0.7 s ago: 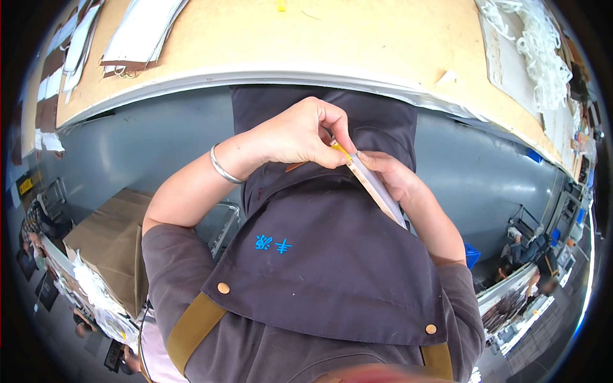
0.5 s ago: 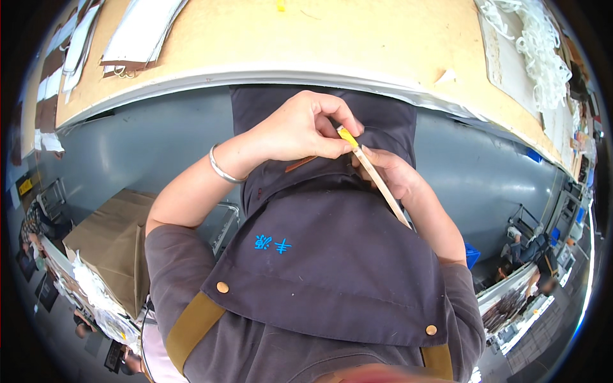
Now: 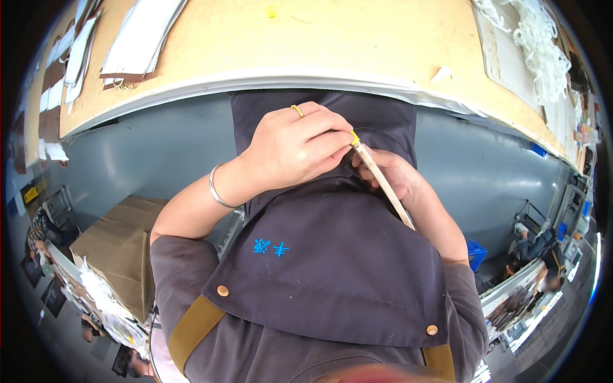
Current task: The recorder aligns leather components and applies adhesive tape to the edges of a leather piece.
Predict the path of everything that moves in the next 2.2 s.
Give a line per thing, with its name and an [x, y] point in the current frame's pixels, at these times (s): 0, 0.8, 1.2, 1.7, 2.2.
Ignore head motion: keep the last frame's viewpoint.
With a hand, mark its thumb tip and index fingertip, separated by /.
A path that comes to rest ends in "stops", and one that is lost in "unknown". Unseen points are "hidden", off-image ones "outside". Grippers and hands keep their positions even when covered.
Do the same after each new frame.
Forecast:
flat grey leather piece with tan edge: [382, 182] [377, 177] [372, 173] stops
left hand: [340, 144]/[346, 138] [335, 135]/[343, 134] [334, 138]/[342, 135] [333, 135]/[338, 134] [334, 135]/[336, 131]

